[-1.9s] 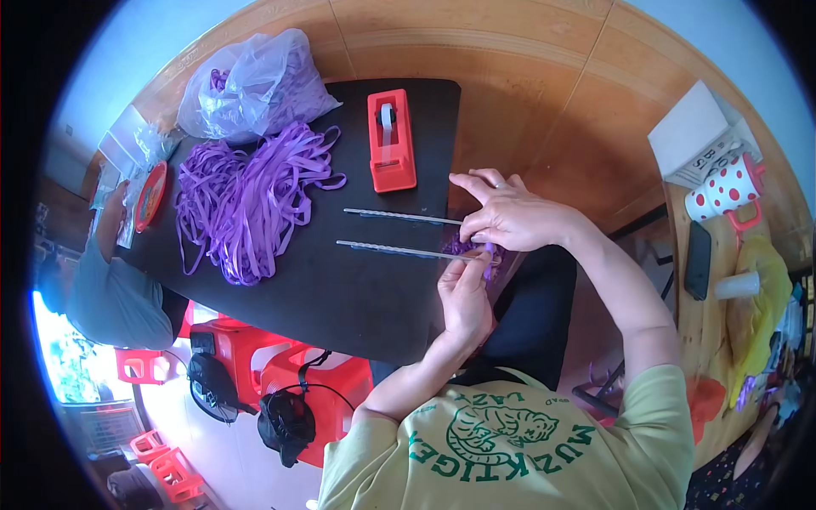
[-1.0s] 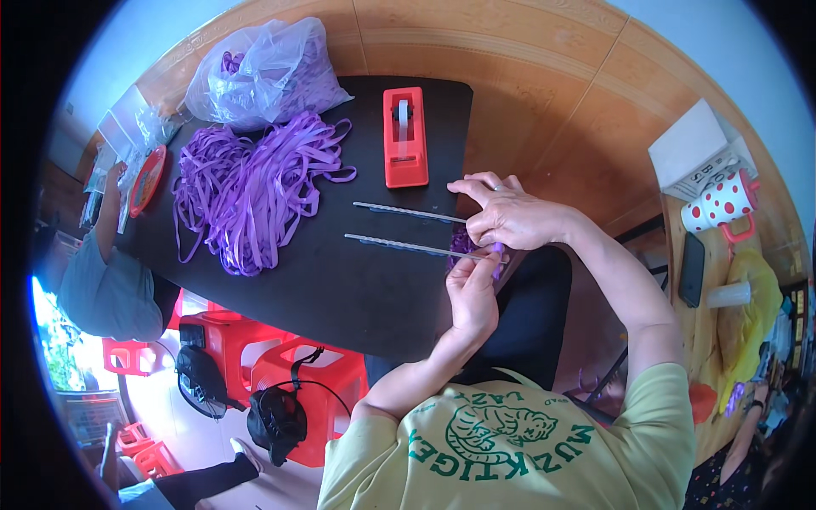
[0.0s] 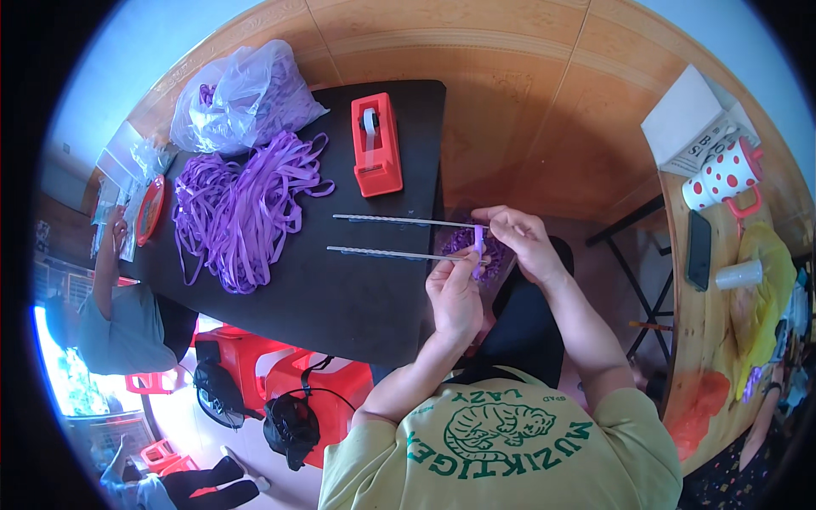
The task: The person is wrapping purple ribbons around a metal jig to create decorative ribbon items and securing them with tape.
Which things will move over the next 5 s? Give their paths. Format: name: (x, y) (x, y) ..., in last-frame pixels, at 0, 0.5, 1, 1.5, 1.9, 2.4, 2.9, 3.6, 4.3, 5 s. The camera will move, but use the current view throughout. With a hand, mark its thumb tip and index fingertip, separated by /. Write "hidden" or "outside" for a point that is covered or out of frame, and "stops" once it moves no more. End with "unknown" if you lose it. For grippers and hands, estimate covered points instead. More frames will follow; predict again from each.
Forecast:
purple ribbon: (479, 249) (480, 251) (515, 247) hidden hidden hidden hidden hidden hidden hidden
purple ribbon: hidden hidden hidden hidden hidden hidden (364, 302) (447, 279) (474, 235) (475, 243)
left hand: (470, 255)/(474, 251) (470, 262)/(476, 267) (477, 327)/(482, 332) (457, 401)/(466, 397) (299, 217)/(296, 206) (309, 211)/(315, 201) (441, 342)/(450, 333) (505, 293)/(512, 286) (478, 249)/(479, 242) (480, 250)/(478, 241)
right hand: (492, 229)/(486, 231) (494, 227)/(478, 224) (513, 229)/(515, 216) (525, 217)/(525, 210) (512, 230)/(508, 224) (502, 256)/(496, 252) (447, 356)/(428, 325) (529, 270)/(522, 262) (479, 206)/(463, 202) (474, 293)/(462, 286)

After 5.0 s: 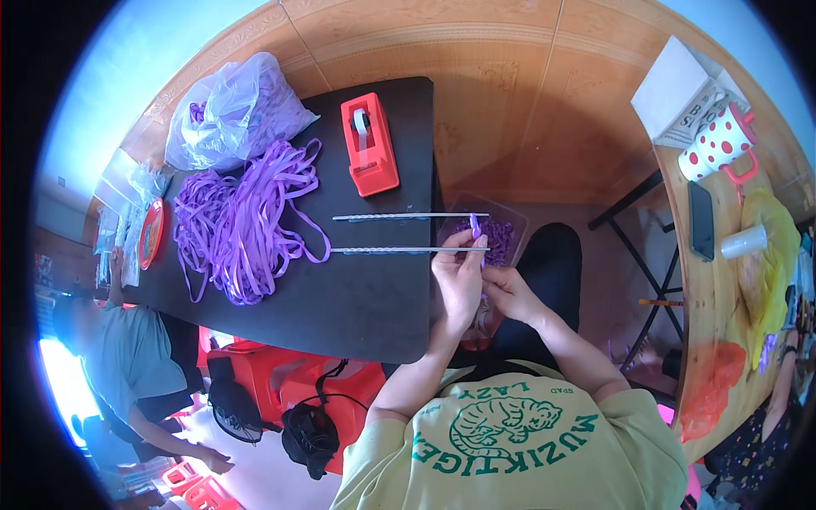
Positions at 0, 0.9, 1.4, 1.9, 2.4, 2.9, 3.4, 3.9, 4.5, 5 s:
purple ribbon: (476, 233) (471, 237) (479, 236) (482, 247) (478, 240) (480, 237) (478, 240) (477, 240) (480, 209) (476, 221)
left hand: (481, 240)/(478, 231) (474, 238)/(477, 233) (480, 239)/(484, 234) (485, 270)/(493, 271) (481, 285)/(490, 289) (486, 260)/(490, 257) (478, 266)/(490, 266) (475, 281)/(490, 285) (487, 96)/(491, 100) (491, 297)/(497, 289)
right hand: (480, 284)/(467, 279) (469, 213)/(466, 209) (471, 213)/(469, 216) (485, 212)/(481, 213) (479, 267)/(470, 268) (485, 282)/(479, 291) (507, 281)/(505, 277) (479, 274)/(473, 256) (474, 195)/(477, 208) (471, 193)/(466, 205)

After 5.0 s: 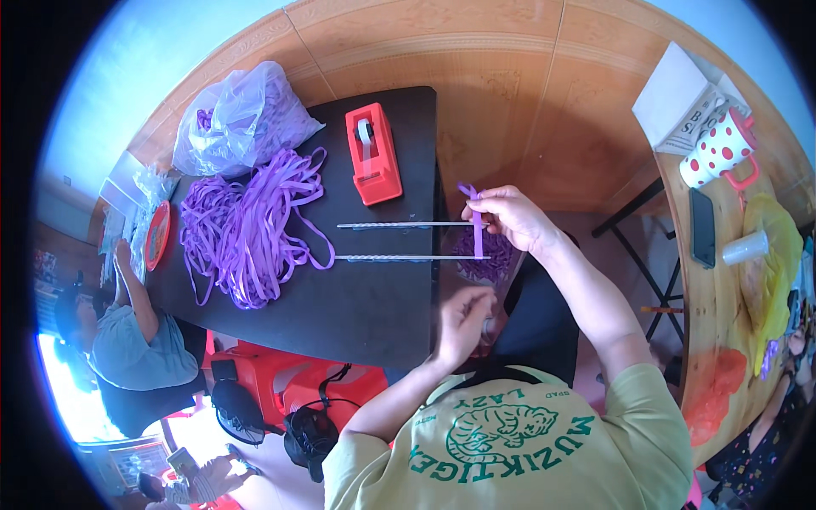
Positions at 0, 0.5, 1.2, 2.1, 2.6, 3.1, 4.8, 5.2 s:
purple ribbon: (477, 229) (475, 241) (473, 244) (478, 252) (475, 244) (475, 248) (478, 228) (477, 241)
left hand: (491, 304)/(497, 297) (472, 232)/(477, 218) (472, 233)/(481, 228) (475, 249)/(480, 236) (477, 267)/(486, 263) (476, 272)/(486, 270) (472, 246)/(461, 222) (477, 237)/(481, 225)
right hand: (472, 202)/(468, 214) (478, 226)/(472, 230) (484, 266)/(485, 254) (478, 326)/(476, 303) (516, 302)/(515, 279) (510, 278)/(510, 264) (474, 199)/(472, 210) (484, 238)/(481, 243)

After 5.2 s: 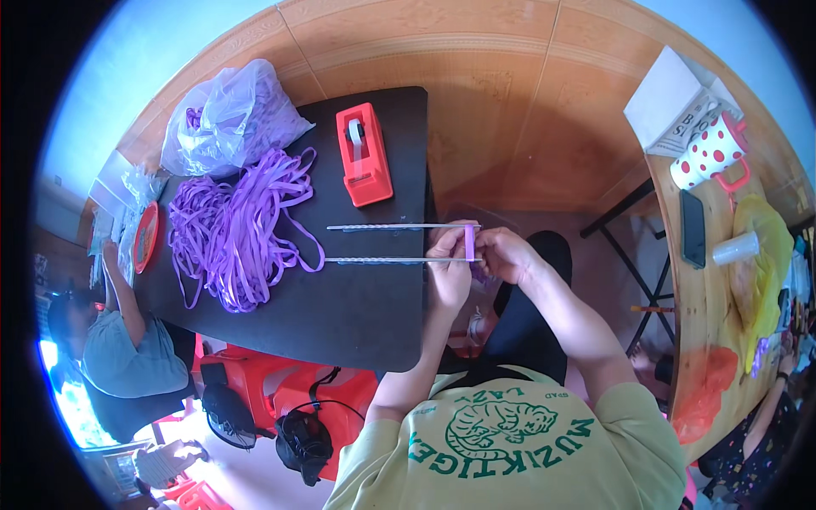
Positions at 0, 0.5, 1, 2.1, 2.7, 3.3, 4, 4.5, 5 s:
piece of clear tape: hidden hidden hidden hidden hidden hidden (366, 177) (383, 189) (465, 211)
left hand: (469, 238)/(474, 226) (468, 259)/(476, 249) (468, 259)/(476, 249) (473, 262)/(478, 256) (474, 268)/(472, 263) (457, 262)/(472, 264) (460, 266)/(471, 259) (455, 263)/(472, 257) (440, 254)/(466, 264)
right hand: (475, 239)/(472, 245) (492, 270)/(486, 269) (473, 276)/(477, 272) (489, 295)/(487, 274) (500, 275)/(498, 259) (407, 172)/(406, 175) (368, 183)/(367, 186) (387, 189)/(392, 190) (474, 210)/(478, 217)

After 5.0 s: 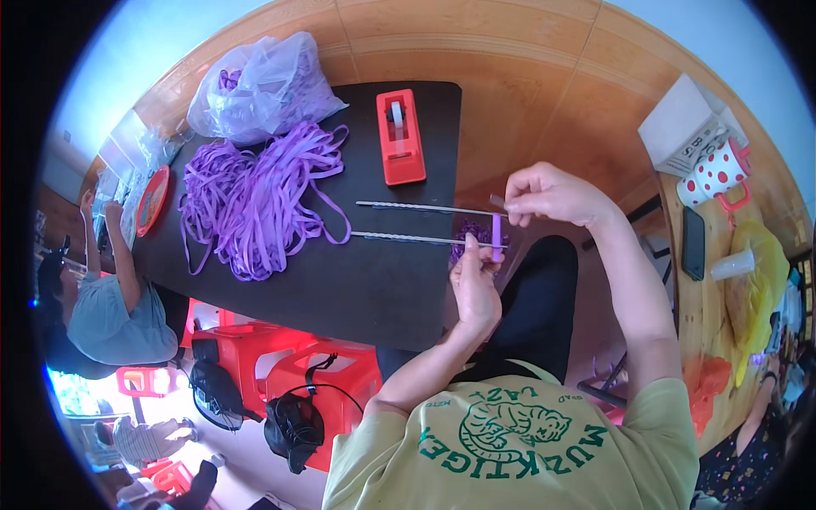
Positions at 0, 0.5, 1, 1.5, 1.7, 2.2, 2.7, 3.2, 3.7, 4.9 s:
piece of clear tape: (497, 200) (502, 228) (501, 228) (497, 230) (498, 230) (498, 231) (500, 233) (495, 232) hidden hidden
left hand: (466, 240)/(489, 252) (471, 225)/(487, 247) (473, 226)/(487, 244) (470, 228)/(485, 245) (475, 227)/(488, 239) (484, 227)/(491, 236) (482, 230)/(490, 233) (480, 231)/(489, 237) (486, 242)/(489, 244) (495, 239)/(498, 234)
right hand: (506, 200)/(508, 207) (508, 228)/(509, 238) (509, 227)/(510, 237) (507, 229)/(508, 237) (505, 228)/(509, 237) (506, 227)/(508, 237) (509, 233)/(512, 239) (492, 236)/(486, 235) (494, 230)/(485, 232) (516, 218)/(501, 225)

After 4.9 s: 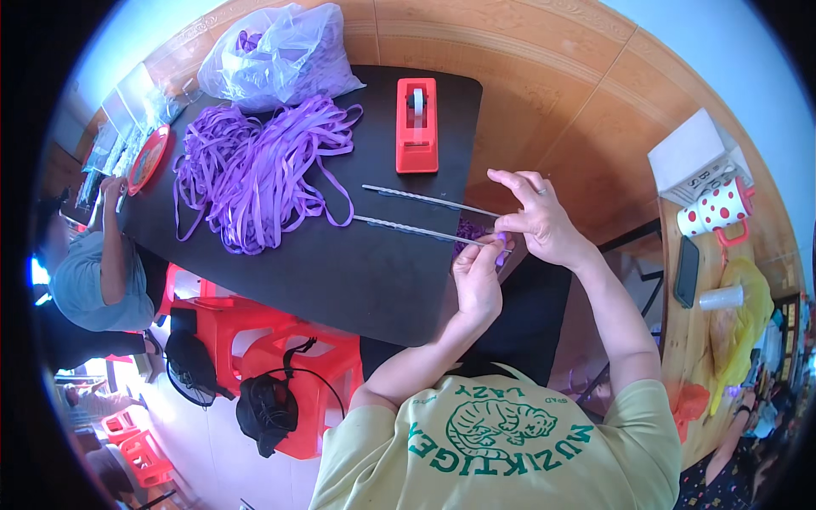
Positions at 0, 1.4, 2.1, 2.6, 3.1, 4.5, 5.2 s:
purple ribbon: hidden hidden hidden hidden hidden (337, 209) (400, 289)
left hand: (497, 241)/(500, 237) (499, 244)/(502, 237) (495, 243)/(497, 240) (491, 244)/(496, 246) (490, 249)/(495, 256) (352, 250)/(355, 238) (375, 246)/(377, 228)
right hand: (520, 223)/(505, 228) (495, 234)/(503, 231) (500, 228)/(504, 231) (517, 237)/(510, 229) (488, 230)/(472, 228) (538, 225)/(542, 214) (415, 293)/(401, 286)

